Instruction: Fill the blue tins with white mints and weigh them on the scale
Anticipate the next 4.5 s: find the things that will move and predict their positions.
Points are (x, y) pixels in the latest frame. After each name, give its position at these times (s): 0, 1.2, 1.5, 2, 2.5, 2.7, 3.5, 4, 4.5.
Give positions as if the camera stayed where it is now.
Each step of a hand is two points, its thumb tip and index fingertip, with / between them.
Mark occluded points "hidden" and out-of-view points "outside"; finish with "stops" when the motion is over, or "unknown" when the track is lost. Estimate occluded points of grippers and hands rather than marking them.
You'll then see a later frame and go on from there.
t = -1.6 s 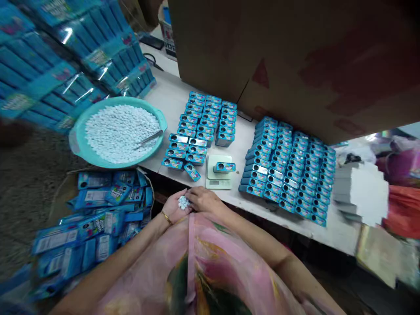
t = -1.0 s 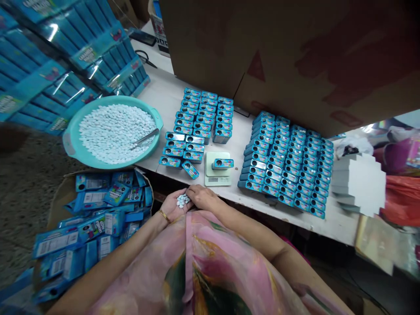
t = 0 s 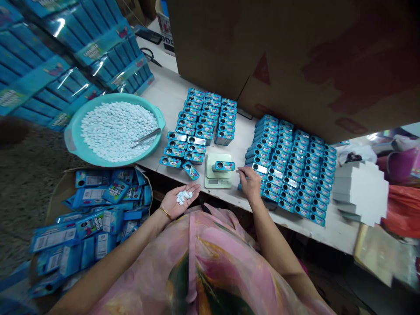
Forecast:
blue mint tin: (224, 165) (223, 163) (222, 143) stops
blue mint tin: hidden hidden hidden (254, 187) (222, 165) (221, 163) (224, 163) stops
handful of white mints: (184, 197) (184, 196) (183, 196) (185, 192) (195, 179) (189, 180) (187, 200) (180, 195) hidden
left hand: (186, 188)/(194, 181) (186, 187)/(193, 181) (186, 187)/(192, 181) (189, 185)/(192, 182) (201, 173)/(202, 172) (196, 174)/(198, 173) (193, 190)/(195, 190) (183, 184)/(185, 184) (108, 128)/(115, 130)
right hand: (242, 171)/(238, 169) (229, 168)/(226, 158) (227, 148)/(225, 138) (252, 194)/(249, 191) (228, 170)/(225, 170) (224, 168)/(222, 163) (192, 200)/(190, 196) (229, 176)/(235, 165) (228, 167)/(228, 160)

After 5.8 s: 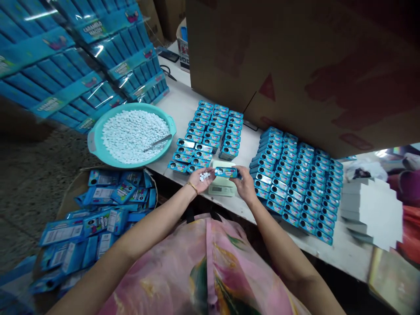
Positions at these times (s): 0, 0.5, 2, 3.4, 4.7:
handful of white mints: (205, 176) (189, 196) (192, 207) (193, 208) (189, 206)
left hand: (206, 169)/(210, 167) (192, 192)/(196, 186) (198, 200)/(204, 198) (198, 199)/(205, 197) (197, 198)/(201, 198)
right hand: (233, 176)/(232, 167) (238, 183)/(242, 171) (213, 194)/(210, 192) (218, 186)/(213, 185) (205, 199)/(201, 198)

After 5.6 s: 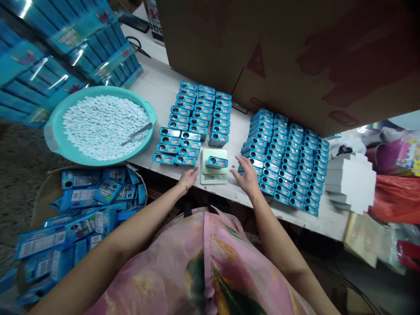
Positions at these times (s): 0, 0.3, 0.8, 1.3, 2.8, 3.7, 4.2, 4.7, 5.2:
blue mint tin: (217, 162) (217, 162) (221, 151) (215, 146) stops
blue mint tin: (252, 176) (252, 176) (252, 176) (249, 174) (228, 171) (218, 170) (223, 176) stops
small pale digital scale: (214, 167) (215, 168) (221, 176) stops
left hand: (199, 171)/(197, 168) (202, 168)/(200, 163) (211, 173)/(209, 168) (200, 181)/(201, 182) (188, 186)/(193, 184) (207, 163)/(213, 163) (209, 166)/(214, 166) stops
right hand: (233, 170)/(236, 157) (223, 171)/(224, 155) (228, 157)/(225, 145) (252, 170)/(249, 166) (235, 189)/(240, 179) (220, 181)/(209, 173) (229, 182)/(222, 173) (231, 184)/(224, 173) (232, 183)/(228, 172)

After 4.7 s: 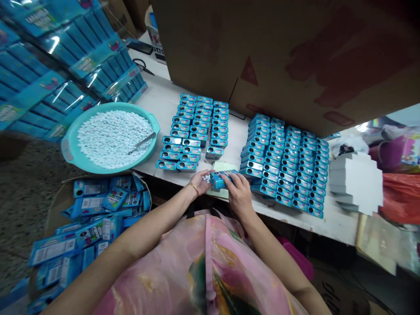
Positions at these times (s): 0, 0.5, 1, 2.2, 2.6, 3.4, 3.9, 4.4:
blue mint tin: (222, 179) (220, 180) (229, 175) (229, 174) (229, 174) (220, 169) (228, 173) (228, 174)
handful of white mints: (206, 178) (207, 177) (187, 191) (193, 207) (189, 199) (208, 174) (208, 173) (195, 194)
left hand: (209, 171)/(213, 170) (211, 170)/(215, 170) (188, 186)/(192, 183) (194, 205)/(201, 198) (192, 195)/(198, 193) (211, 166)/(214, 166) (208, 167)/(211, 166) (197, 188)/(202, 186)
right hand: (231, 186)/(223, 176) (232, 185)/(227, 174) (233, 179)/(237, 170) (196, 207)/(196, 203) (226, 192)/(227, 185) (218, 180)/(210, 173) (235, 178)/(234, 170) (222, 190)/(222, 179)

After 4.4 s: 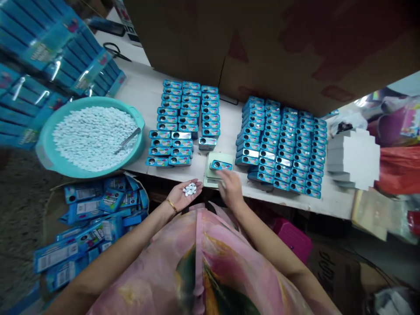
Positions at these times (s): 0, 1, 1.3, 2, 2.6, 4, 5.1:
handful of white mints: (190, 189) (188, 194) (195, 182) (187, 199) (188, 196) (192, 196) (186, 200)
left hand: (192, 183)/(196, 180) (193, 187)/(194, 186) (197, 177)/(202, 175) (193, 192)/(193, 191) (191, 192)/(195, 189) (196, 189)/(198, 189) (195, 203)/(196, 201)
right hand: (217, 182)/(215, 172) (194, 196)/(192, 197) (216, 169)/(211, 168) (195, 199)/(193, 199) (222, 174)/(219, 171) (205, 197)/(200, 191) (193, 208)/(191, 202)

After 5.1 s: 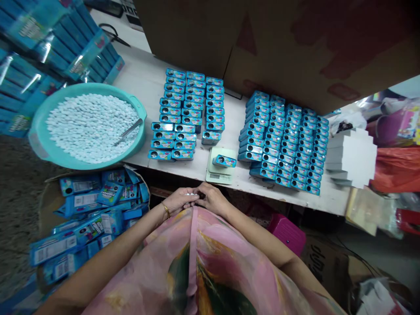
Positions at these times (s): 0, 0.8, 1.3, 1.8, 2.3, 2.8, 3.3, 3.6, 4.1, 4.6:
blue mint tin: (225, 161) (225, 161) (227, 155) (205, 144) stops
blue mint tin: (253, 157) (253, 157) (253, 157) (253, 157) (250, 156) (228, 160) (233, 161) stops
handful of white mints: (190, 194) (188, 199) (192, 181) (183, 186) (172, 193) (175, 191) (206, 201) (221, 202) (216, 194) (196, 187)
left hand: (199, 197)/(200, 196) (195, 191)/(198, 189) (198, 172)/(199, 170) (209, 165)/(210, 162) (177, 186)/(179, 182) (177, 183)/(182, 180) (208, 188)/(212, 189) (223, 193)/(226, 193) (218, 187)/(222, 187) (197, 179)/(202, 177)
right hand: (197, 202)/(195, 196) (213, 182)/(213, 173) (231, 160)/(232, 150) (210, 148)/(206, 138) (251, 160)/(249, 158) (235, 165)/(229, 162) (211, 199)/(208, 197) (225, 203)/(222, 198) (231, 190)/(227, 187) (235, 167)/(237, 155)

